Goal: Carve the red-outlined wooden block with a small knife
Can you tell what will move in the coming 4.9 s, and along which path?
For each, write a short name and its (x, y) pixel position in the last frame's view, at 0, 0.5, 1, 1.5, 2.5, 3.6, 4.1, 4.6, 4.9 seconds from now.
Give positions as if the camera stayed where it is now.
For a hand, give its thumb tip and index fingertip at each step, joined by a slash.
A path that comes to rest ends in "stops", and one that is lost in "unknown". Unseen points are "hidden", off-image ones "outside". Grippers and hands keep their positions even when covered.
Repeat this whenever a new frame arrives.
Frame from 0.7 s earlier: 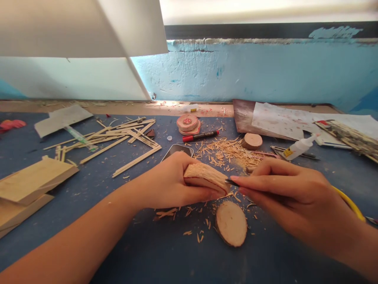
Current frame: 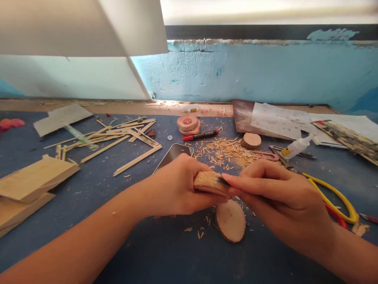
thick oval wood slice with carved edge: (211, 183) (206, 175) (208, 176) (212, 184) (207, 176) (210, 181) (214, 184) (212, 182) (212, 181)
small carving knife with dark blade: (223, 181) (231, 181) (229, 181) (222, 180) (231, 179) (228, 181) (234, 178) (234, 170) (235, 178)
left hand: (229, 204)/(208, 207) (221, 196)/(216, 193) (226, 197)/(220, 196) (229, 204)/(204, 206) (222, 198)/(215, 193) (228, 201)/(220, 202) (226, 206)/(222, 205) (223, 205)/(224, 202) (224, 202)/(225, 198)
right hand: (238, 189)/(222, 180) (247, 186)/(230, 179) (242, 188)/(226, 179) (238, 192)/(222, 182) (245, 184)/(228, 176) (243, 187)/(227, 180) (247, 186)/(231, 175) (246, 177)/(236, 169) (250, 185)/(235, 176)

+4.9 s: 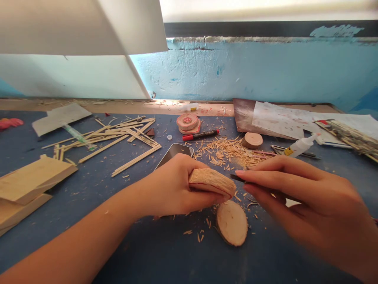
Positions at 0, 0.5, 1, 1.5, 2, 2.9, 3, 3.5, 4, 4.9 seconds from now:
thick oval wood slice with carved edge: (213, 181) (211, 181) (214, 192) (212, 182) (216, 191) (207, 173) (208, 172) (208, 172) (209, 173) (210, 175)
small carving knife with dark blade: (237, 178) (231, 185) (226, 190) (230, 183) (225, 190) (231, 180) (230, 181) (229, 180) (231, 177) (232, 176)
left hand: (225, 204)/(226, 199) (227, 203)/(228, 199) (226, 209)/(208, 212) (230, 206)/(225, 203) (231, 210)/(208, 211) (223, 193)/(229, 187) (224, 193)/(230, 187) (224, 194)/(227, 191) (222, 193)/(230, 188) (227, 198)/(233, 195)
right hand: (253, 186)/(237, 177) (250, 192)/(235, 187) (249, 198)/(232, 191) (249, 192)/(232, 185) (244, 194)/(228, 189) (247, 183)/(233, 180) (245, 185)/(232, 180) (242, 186)/(230, 181) (245, 183)/(233, 178) (245, 182)/(235, 177)

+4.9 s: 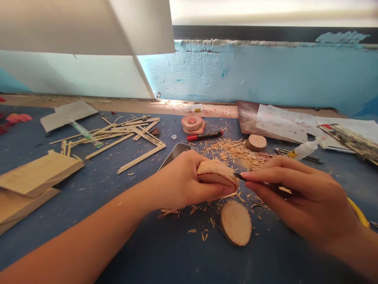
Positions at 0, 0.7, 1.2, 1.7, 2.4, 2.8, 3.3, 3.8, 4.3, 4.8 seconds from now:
thick oval wood slice with carved edge: (217, 175) (218, 175) (218, 174) (216, 174) (218, 178) (223, 187) (220, 182) (219, 177) stops
small carving knife with dark blade: (239, 176) (237, 181) (235, 180) (242, 175) (238, 179) (237, 185) (243, 179) (245, 178) stops
left hand: (234, 197)/(240, 195) (240, 196)/(233, 198) (239, 196)/(227, 203) (232, 195)/(234, 192) (236, 201)/(239, 200) (241, 202)/(219, 209) (235, 202)/(232, 199) (237, 196)/(238, 181) (236, 195)/(234, 185) (238, 193)/(234, 191)
right hand: (252, 183)/(242, 177) (249, 187)/(240, 184) (249, 185)/(239, 182) (254, 181)/(245, 177) (251, 183)/(242, 181) (251, 189)/(240, 184) (257, 184)/(248, 180) (260, 182)/(250, 178) (260, 181)/(251, 177) (256, 180)/(248, 179)

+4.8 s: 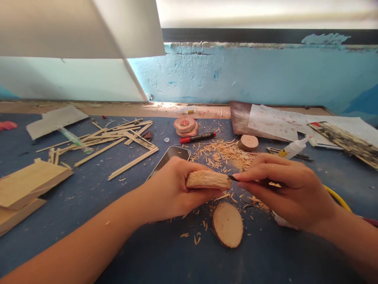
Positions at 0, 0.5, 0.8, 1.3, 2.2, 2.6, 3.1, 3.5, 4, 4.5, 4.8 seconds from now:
thick oval wood slice with carved edge: (209, 181) (211, 186) (209, 180) (209, 180) (210, 182) (210, 188) (209, 184) (216, 198) (210, 184) stops
small carving knife with dark blade: (233, 178) (228, 188) (235, 177) (232, 179) (231, 180) (227, 186) (231, 181) (226, 188) (233, 181) stops
left hand: (226, 196)/(223, 193) (225, 203)/(224, 201) (226, 196)/(222, 193) (226, 197)/(222, 195) (224, 197)/(222, 197) (221, 205)/(220, 208) (222, 202)/(224, 198) (217, 209)/(219, 211) (223, 203)/(224, 197) stops
right hand: (244, 182)/(235, 182) (242, 190)/(231, 189) (246, 179)/(239, 178) (242, 181)/(234, 181) (241, 184)/(233, 181) (238, 191)/(229, 188) (243, 185)/(235, 185) (239, 190)/(231, 188) (244, 184)/(235, 183) (245, 185)/(237, 184) (239, 185)/(234, 185)

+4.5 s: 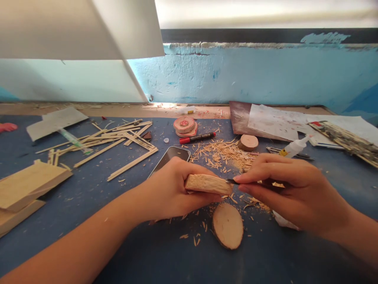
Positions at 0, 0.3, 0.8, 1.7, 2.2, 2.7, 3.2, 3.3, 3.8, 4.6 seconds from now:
thick oval wood slice with carved edge: (209, 185) (209, 185) (210, 186) (210, 186) (210, 186) (210, 189) (214, 193) (211, 184) (207, 179) (209, 184)
small carving knife with dark blade: (233, 181) (230, 182) (232, 180) (228, 183) (228, 184) (227, 187) (219, 202) (226, 194) (231, 181) (228, 185)
right hand: (244, 185)/(236, 184) (238, 185)/(233, 185) (239, 185)/(233, 182) (240, 188)/(233, 187) (241, 188)/(232, 186) (241, 190)/(231, 189) (239, 207)/(227, 206) (244, 200)/(232, 196) (246, 185)/(235, 184) (241, 188)/(232, 187)

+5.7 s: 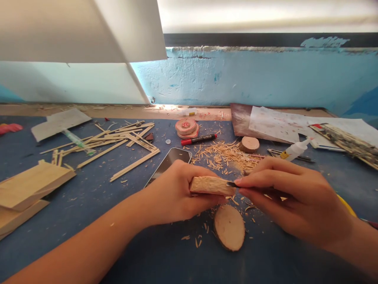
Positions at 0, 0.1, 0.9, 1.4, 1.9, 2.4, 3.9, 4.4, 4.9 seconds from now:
thick oval wood slice with carved edge: (212, 186) (212, 185) (212, 188) (212, 188) (212, 190) (216, 200) (214, 185) (205, 173) (206, 170)
small carving knife with dark blade: (233, 185) (233, 183) (230, 186) (231, 189) (229, 191) (224, 204) (235, 173) (229, 177) (230, 145)
left hand: (226, 204)/(226, 198) (226, 203)/(226, 198) (224, 206)/(227, 202) (224, 207)/(228, 201) (222, 209)/(229, 202) (224, 210)/(228, 209) (213, 215)/(228, 160) (225, 183)/(216, 160) (226, 183)/(222, 164)
right hand: (247, 186)/(238, 184) (247, 186)/(238, 184) (241, 191)/(233, 190) (248, 192)/(237, 190) (243, 196)/(234, 195) (239, 204)/(229, 207) (238, 178)/(223, 169) (242, 190)/(222, 170) (309, 225)/(255, 171)

